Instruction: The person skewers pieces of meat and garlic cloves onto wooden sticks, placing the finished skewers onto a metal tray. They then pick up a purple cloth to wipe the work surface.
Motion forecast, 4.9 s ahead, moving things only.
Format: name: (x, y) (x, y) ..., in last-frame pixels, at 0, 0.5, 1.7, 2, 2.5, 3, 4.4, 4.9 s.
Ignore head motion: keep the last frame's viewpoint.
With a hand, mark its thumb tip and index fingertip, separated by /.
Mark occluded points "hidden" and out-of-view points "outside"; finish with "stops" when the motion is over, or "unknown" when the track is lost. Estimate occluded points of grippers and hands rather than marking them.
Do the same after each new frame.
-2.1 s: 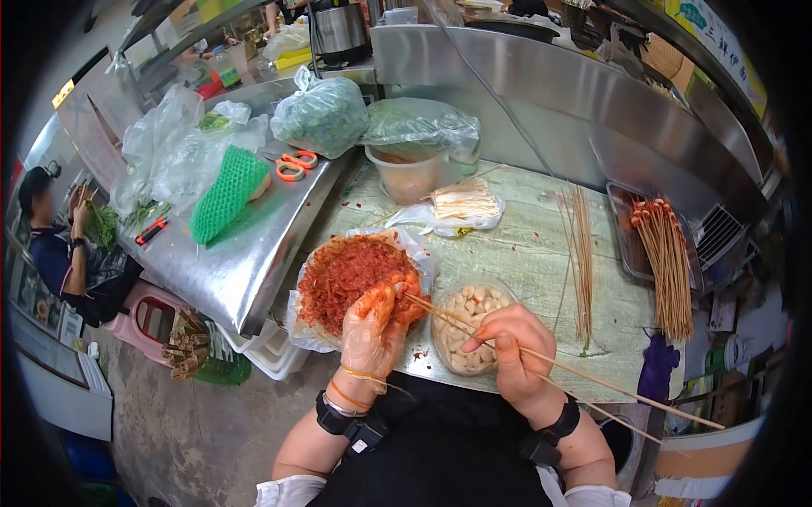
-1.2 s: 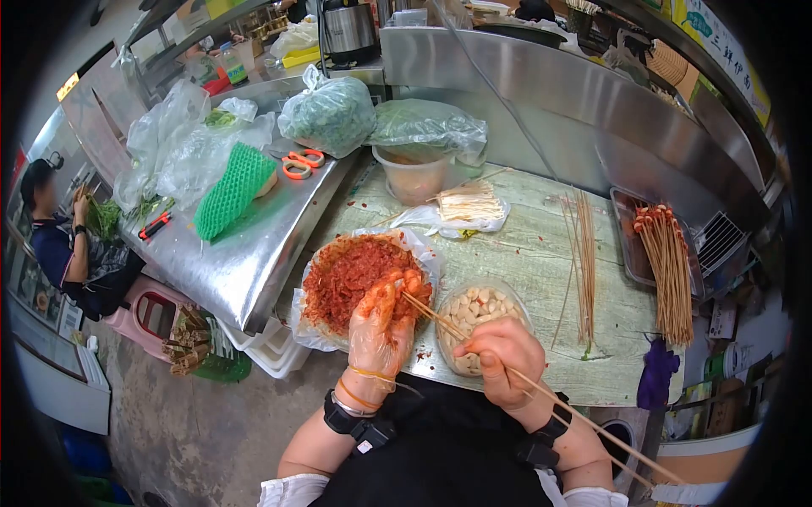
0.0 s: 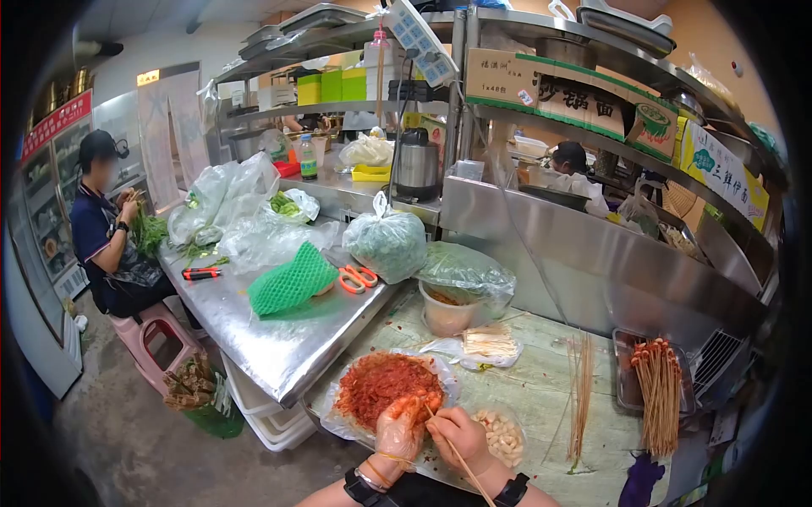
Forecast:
pair of wooden skewers: (467, 469) (600, 429) hidden hidden hidden hidden hidden hidden
pair of wooden skewers: hidden hidden hidden (592, 402) (625, 386) (577, 433) (599, 438) (603, 432)
left hand: (414, 403)/(419, 394) (396, 385)/(393, 368) (401, 391)/(404, 384) (400, 391)/(403, 384) (372, 373)/(375, 361) (381, 394)/(377, 392) (405, 393)/(411, 385) (414, 397)/(420, 393)
right hand: (430, 427)/(432, 423) (593, 410)/(584, 405) (584, 400)/(593, 402) (594, 398)/(594, 403) (631, 376)/(624, 378) (597, 414)/(574, 424) (576, 418)/(557, 428) (551, 420)/(538, 432)

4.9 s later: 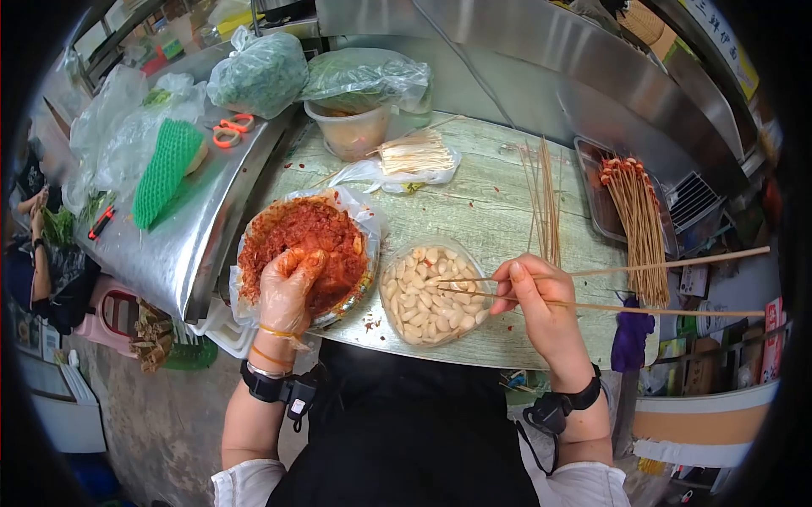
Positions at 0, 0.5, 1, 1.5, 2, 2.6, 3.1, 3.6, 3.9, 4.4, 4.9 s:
pair of wooden skewers: (599, 289) (588, 292) (495, 258) (496, 258) (506, 345) (488, 334) (485, 327) (460, 346) (436, 370) (416, 375) (416, 369)
piece of marinated red meat: (306, 262) (309, 263) (346, 276) (329, 273) (332, 271) (329, 266) (324, 264) (312, 260) (306, 258) (310, 256) (315, 257)
peeled garlic clove: hidden (429, 255) (352, 283) (322, 259) (316, 249) (318, 250) hidden hidden hidden hidden hidden
left hand: (315, 257)/(322, 248) (320, 259)/(325, 251) (318, 258)/(357, 252) (314, 266)/(329, 250) (305, 265)/(315, 245) (309, 266)/(319, 244) (303, 262)/(308, 243) (298, 259)/(301, 240) (292, 256)/(295, 241) (297, 255)/(298, 239) (302, 258)/(301, 242)
right hand: (516, 267)/(499, 284) (505, 255)/(490, 265) (492, 237)/(468, 251) (492, 237)/(463, 248) (437, 306)/(421, 304) (425, 299)/(405, 302) (399, 290)/(386, 290) (372, 305)/(365, 295) (347, 316)/(346, 282) (370, 326)/(344, 314) (355, 321)/(341, 296)

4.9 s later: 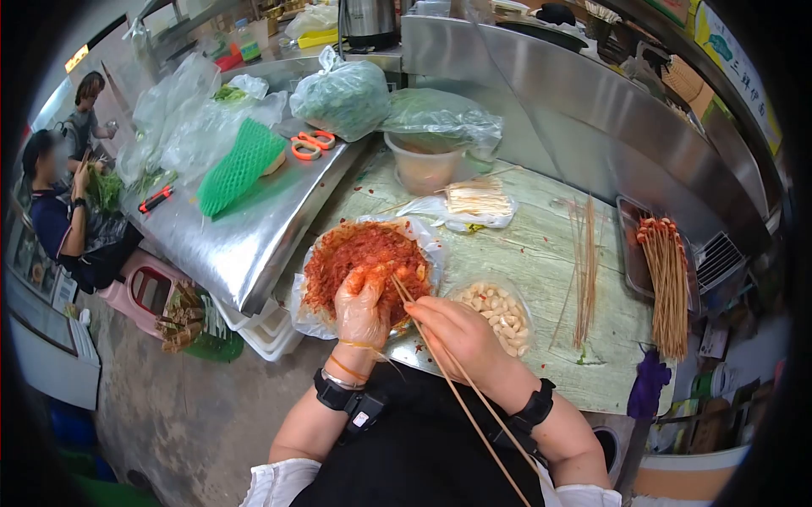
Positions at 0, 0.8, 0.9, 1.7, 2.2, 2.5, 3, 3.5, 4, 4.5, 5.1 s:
pair of wooden skewers: (467, 387) (682, 280) (678, 283) hidden hidden hidden hidden hidden hidden hidden hidden
pair of wooden skewers: hidden hidden hidden (592, 275) (653, 247) (657, 283) (645, 326) (631, 343) (622, 344) (624, 347) (627, 338)
piece of marinated red meat: (388, 276) (674, 207) hidden hidden hidden hidden hidden hidden hidden hidden hidden
piece of marinated red meat: hidden hidden hidden hidden hidden hidden hidden (347, 258) (357, 261) (351, 261) (368, 271)
left hand: (377, 275)/(378, 260) (361, 267)/(358, 246) (361, 267)/(359, 249) (371, 270)/(370, 256) (368, 270)/(368, 260) (327, 255)/(325, 234) (337, 274)/(333, 276) (344, 262)/(339, 260) (366, 265)/(365, 261) (359, 269)/(358, 264) (379, 275)/(384, 268)
right hand: (423, 337)/(418, 312) (689, 265)/(685, 251) (687, 262)/(683, 253) (593, 275)/(597, 284) (628, 259)/(623, 262) (658, 273)/(646, 276) (653, 307)/(640, 310) (633, 321)/(619, 324) (604, 319)/(586, 324) (603, 324)/(585, 329) (596, 310)/(577, 312)

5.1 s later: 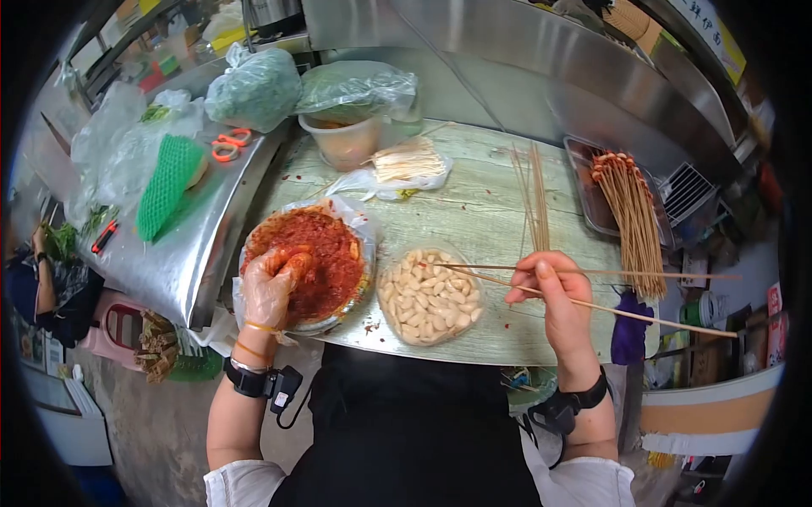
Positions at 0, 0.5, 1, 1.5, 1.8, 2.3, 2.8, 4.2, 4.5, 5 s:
pair of wooden skewers: (587, 289) (582, 280) (583, 284) (527, 315) (508, 350) (499, 335) (490, 340) (471, 367) (465, 369) (461, 369)
piece of marinated red meat: (293, 261) (300, 260) (310, 266) (340, 285) (340, 281) (337, 273) stops
peeled garlic clove: hidden (428, 280) (428, 280) (336, 281) (339, 271) (331, 259) stops
left hand: (304, 263)/(309, 255) (307, 253)/(315, 247) (321, 265)/(328, 261) (317, 268)/(342, 264) (341, 283)/(341, 261) (310, 270)/(326, 253) (310, 269)/(325, 252) (307, 270)/(317, 247) stops
right hand: (543, 263)/(522, 267) (519, 262)/(499, 273) (505, 266)/(488, 278) (446, 285)/(429, 291) (407, 309)/(396, 301) (434, 296)/(414, 298) (427, 307)/(412, 307) (402, 325)/(391, 318) (400, 326)/(388, 321) (395, 327)/(383, 319)

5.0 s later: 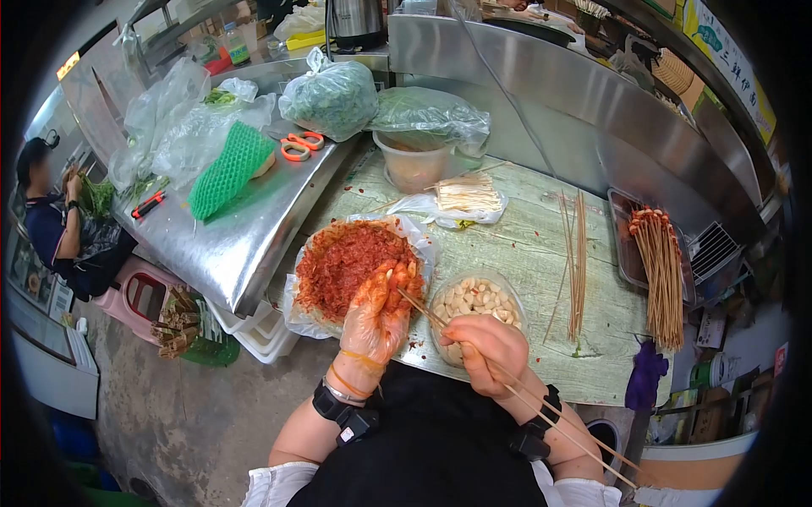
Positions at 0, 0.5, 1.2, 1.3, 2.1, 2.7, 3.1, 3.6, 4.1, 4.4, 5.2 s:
pair of wooden skewers: (514, 384) (499, 395) (448, 364) (443, 366) (450, 368) (451, 329) (462, 321) (476, 366) (492, 306) (669, 275) hidden
piece of marinated red meat: (397, 289) (391, 285) (383, 278) (378, 274) (383, 280) (367, 265) (374, 264) (369, 272) (360, 263) (625, 172) hidden
left hand: (376, 282)/(385, 265) (373, 280)/(381, 265) (374, 275)/(378, 261) (370, 271)/(374, 259) (375, 274)/(382, 265) (358, 266)/(348, 246) (362, 268)/(352, 249) (363, 268)/(360, 251) (341, 261)/(340, 244) (346, 266)/(345, 245) (362, 267)/(363, 253)
right hand: (461, 342)/(452, 333) (441, 336)/(433, 331) (403, 317)/(405, 282) (401, 321)/(397, 292) (422, 323)/(408, 306) (435, 325)/(426, 313) (448, 310)/(452, 293) (442, 334)/(420, 321) (511, 322)/(498, 310) (681, 309)/(673, 293) (586, 272)/(595, 272)

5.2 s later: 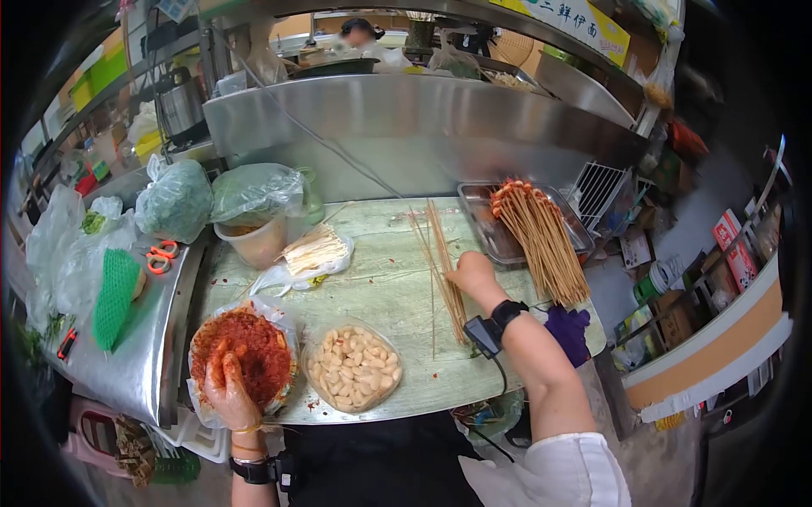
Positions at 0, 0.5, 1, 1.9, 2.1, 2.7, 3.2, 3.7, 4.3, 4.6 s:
pair of wooden skewers: hidden hidden (437, 269) (430, 267) (406, 316) (430, 361) (440, 361) (445, 359) (457, 352) (461, 357)
piece of marinated red meat: hidden hidden hidden hidden hidden hidden (205, 337) (217, 352) (238, 362) (234, 352)
left hand: (229, 357)/(227, 343) (231, 358)/(230, 346) (232, 359)/(231, 347) (205, 354)/(202, 338) (193, 360)/(190, 344) (222, 354)/(220, 352) (204, 342)/(205, 341) (212, 347)/(218, 339) (242, 359)/(245, 350) (242, 354)/(243, 344)
right hand: (454, 275)/(463, 271) (457, 271)/(464, 275) (435, 267)/(442, 275) (420, 273)/(412, 272) (364, 340)/(360, 339) (388, 344)/(377, 360) (402, 343)/(388, 358) (410, 340)/(395, 356) (395, 342)/(390, 347) (385, 348)/(381, 355)

